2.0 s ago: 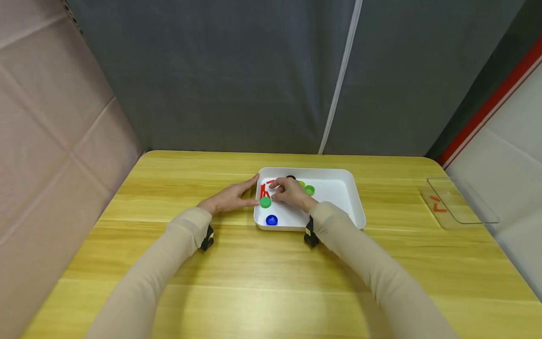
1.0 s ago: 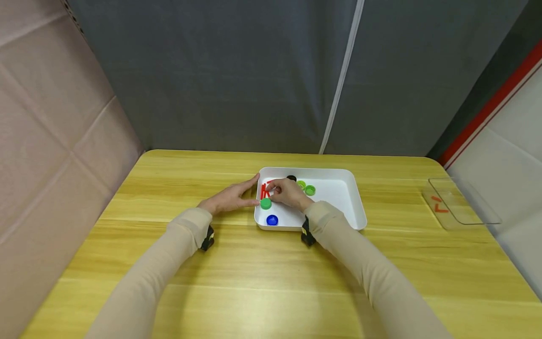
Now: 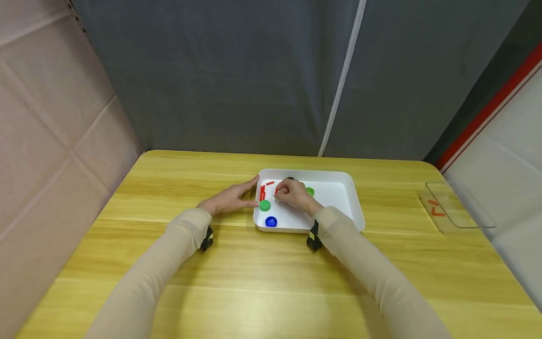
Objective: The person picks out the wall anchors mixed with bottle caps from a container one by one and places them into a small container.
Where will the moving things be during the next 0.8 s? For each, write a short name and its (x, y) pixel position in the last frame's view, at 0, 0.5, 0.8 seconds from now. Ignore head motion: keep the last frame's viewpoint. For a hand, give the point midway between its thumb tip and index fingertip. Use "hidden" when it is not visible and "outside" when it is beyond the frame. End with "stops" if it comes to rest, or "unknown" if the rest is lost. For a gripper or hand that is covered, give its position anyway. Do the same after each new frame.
red wall anchor: (276, 193) (293, 183) (312, 173)
right hand: (276, 195) (293, 186) (312, 175)

